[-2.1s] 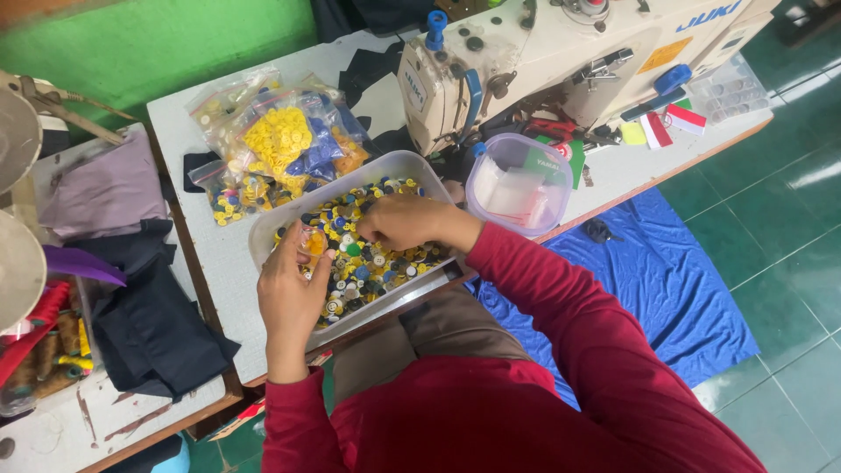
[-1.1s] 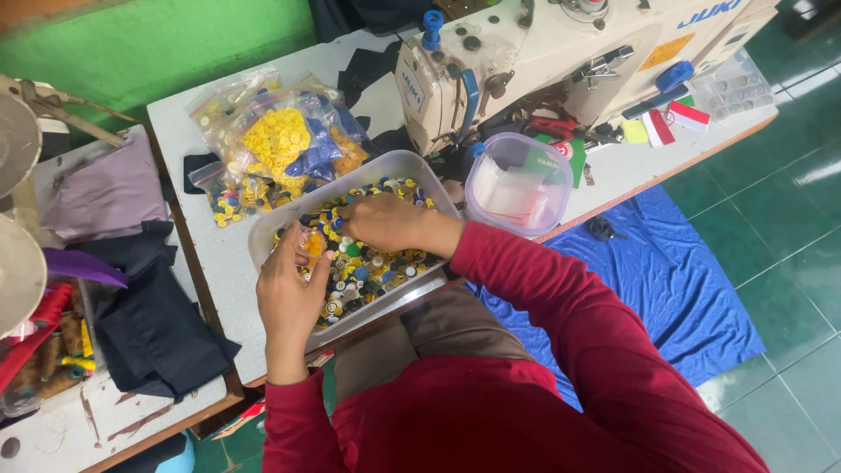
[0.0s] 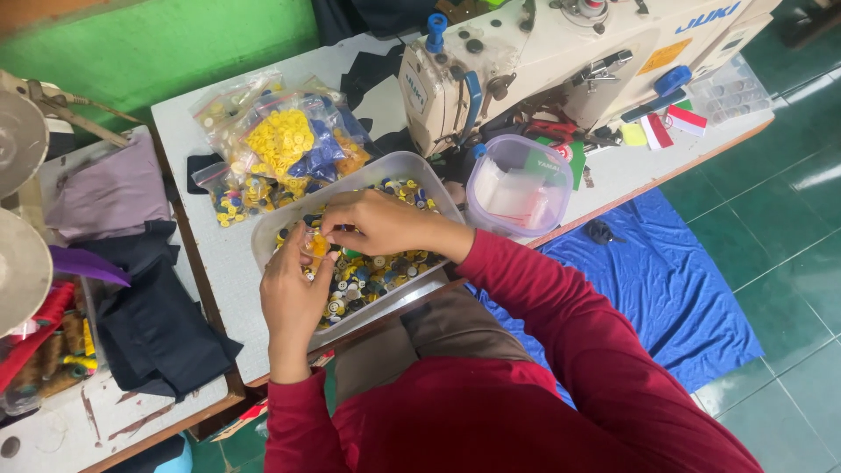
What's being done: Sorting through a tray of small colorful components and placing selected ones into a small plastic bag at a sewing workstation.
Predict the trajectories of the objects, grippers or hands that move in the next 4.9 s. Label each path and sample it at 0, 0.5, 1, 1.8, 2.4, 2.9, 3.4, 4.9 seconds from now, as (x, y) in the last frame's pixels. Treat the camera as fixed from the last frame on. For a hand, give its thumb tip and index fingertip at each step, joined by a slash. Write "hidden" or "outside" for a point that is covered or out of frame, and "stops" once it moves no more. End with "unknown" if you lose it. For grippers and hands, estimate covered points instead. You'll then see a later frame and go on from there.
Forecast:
right hand: (329, 234)/(327, 240) (330, 229)/(325, 235) (329, 251)/(318, 260) (395, 252)/(395, 253) (384, 261)/(381, 265) (373, 224)/(361, 224) (388, 253)/(392, 258) (384, 258)/(383, 260)

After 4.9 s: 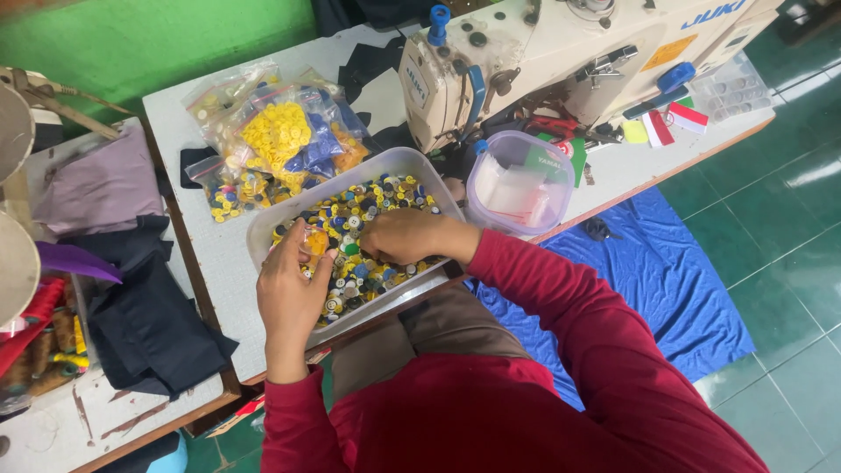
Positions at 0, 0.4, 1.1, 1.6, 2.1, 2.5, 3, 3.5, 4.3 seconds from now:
small zip bag of orange buttons: (314, 242) (314, 243) (316, 242) (310, 251) (318, 239) (335, 240) (330, 236) stops
left hand: (331, 254)/(300, 224) (330, 253)/(299, 225) (331, 254)/(301, 226) (328, 250)/(306, 236) (339, 255)/(289, 211) (345, 244)/(335, 231) (349, 252)/(332, 231) (312, 229)/(312, 237) (318, 229)/(313, 233)
right hand: (382, 255)/(381, 257) (380, 256)/(379, 262) (330, 230)/(334, 232) (318, 247)/(307, 255) (323, 230)/(319, 234) (324, 233)/(323, 227) (328, 220)/(334, 214) (334, 226)/(337, 222) (326, 223)/(325, 221)

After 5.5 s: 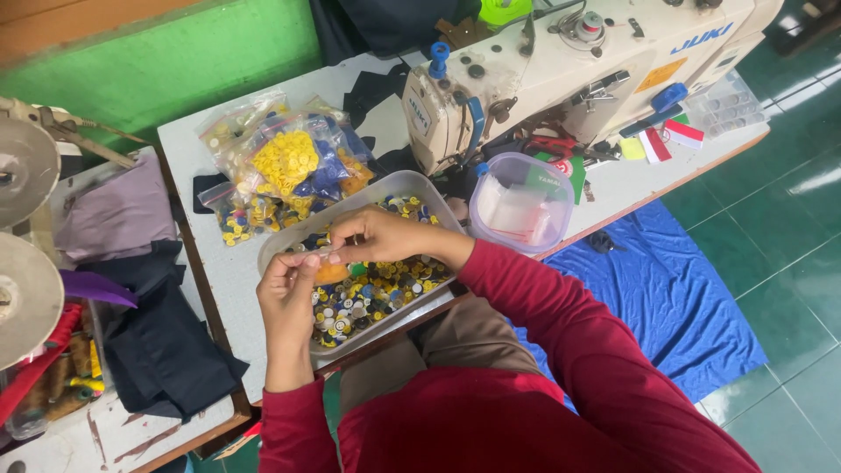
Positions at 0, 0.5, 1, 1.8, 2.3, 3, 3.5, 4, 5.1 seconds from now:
small zip bag of orange buttons: (326, 268) (318, 254) (321, 236) (300, 135) (290, 133) stops
small clear zip bag: hidden hidden hidden hidden hidden hidden hidden (505, 199) (317, 251)
left hand: (314, 253)/(311, 261) (308, 248)/(296, 236) (316, 251)/(282, 231) (332, 251)/(313, 228) (354, 258)/(337, 235) (342, 252)/(327, 229) (336, 259)/(321, 235) (338, 261)/(325, 239) (326, 254)/(320, 256)
right hand: (328, 260)/(333, 258) (333, 269)/(330, 261) (333, 248)/(331, 238) (314, 148)/(312, 101) (315, 154)/(299, 136) (390, 256)/(388, 251) (506, 213)/(507, 194) (507, 191)/(505, 188) (327, 268)/(327, 253)

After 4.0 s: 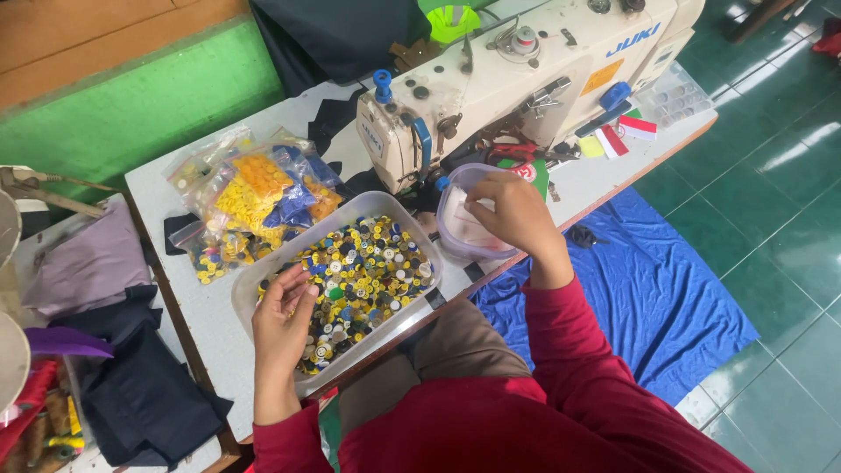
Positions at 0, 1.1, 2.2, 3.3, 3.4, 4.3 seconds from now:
small clear zip bag: (470, 213) (294, 284) (291, 277) (288, 284) (286, 288) (294, 293)
left hand: (316, 291)/(301, 270) (305, 285)/(299, 287) (302, 285)/(301, 282) (283, 299)/(274, 283) (284, 301)/(283, 285) (320, 301)/(299, 262)
right hand: (471, 206)/(469, 203) (304, 299)/(303, 284) (312, 287)/(290, 270) (313, 302)/(313, 299) (310, 318)/(320, 314) (307, 313)/(314, 310)

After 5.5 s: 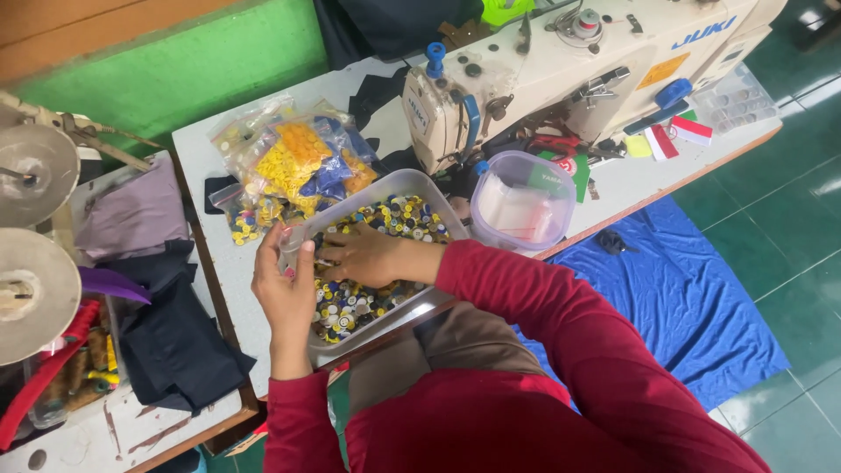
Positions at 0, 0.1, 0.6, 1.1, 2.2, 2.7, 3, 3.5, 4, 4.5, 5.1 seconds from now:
small clear zip bag: (290, 250) (291, 250) (293, 249) (294, 250) (282, 252) (287, 251) (291, 250) (312, 248) (306, 244) (292, 251) (306, 247)
left hand: (308, 242)/(278, 225) (309, 243)/(279, 226) (313, 246)/(283, 227) (312, 246)/(284, 227) (299, 246)/(275, 228) (305, 244)/(278, 228) (315, 245)/(285, 227) (334, 246)/(305, 225) (322, 245)/(294, 225) (310, 247)/(283, 228) (324, 247)/(296, 227)
right hand: (357, 269)/(327, 277) (371, 265)/(349, 272) (362, 247)/(344, 250) (352, 235)/(340, 233) (358, 236)/(357, 249) (357, 266)/(355, 264) (357, 268)/(363, 266) (321, 229)/(314, 224) (326, 216)/(316, 213) (349, 251)/(349, 249) (332, 232)/(337, 232)

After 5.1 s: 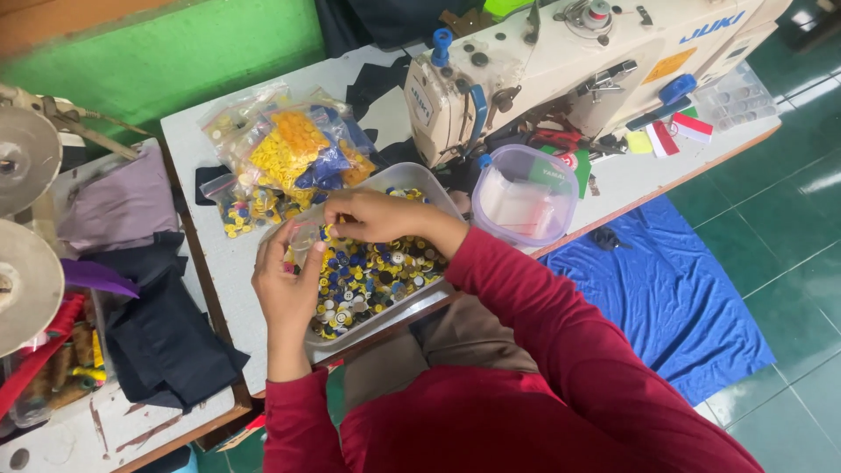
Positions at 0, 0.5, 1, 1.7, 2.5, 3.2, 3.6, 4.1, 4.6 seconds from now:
small clear zip bag: (302, 242) (308, 241) (298, 247) (301, 245) (310, 246) (313, 256) (317, 249) stops
left hand: (321, 242)/(292, 221) (325, 242)/(297, 220) (318, 242)/(291, 221) (318, 242)/(291, 220) (328, 243)/(300, 223) (338, 251)/(315, 232) stops
right hand: (329, 227)/(335, 227) (327, 220)/(323, 222) (367, 238)/(362, 231) (351, 236)/(345, 237) (351, 226)/(358, 231) (323, 244)/(318, 248) (397, 216)/(394, 218) (392, 223)/(391, 220) (377, 223)/(366, 224)

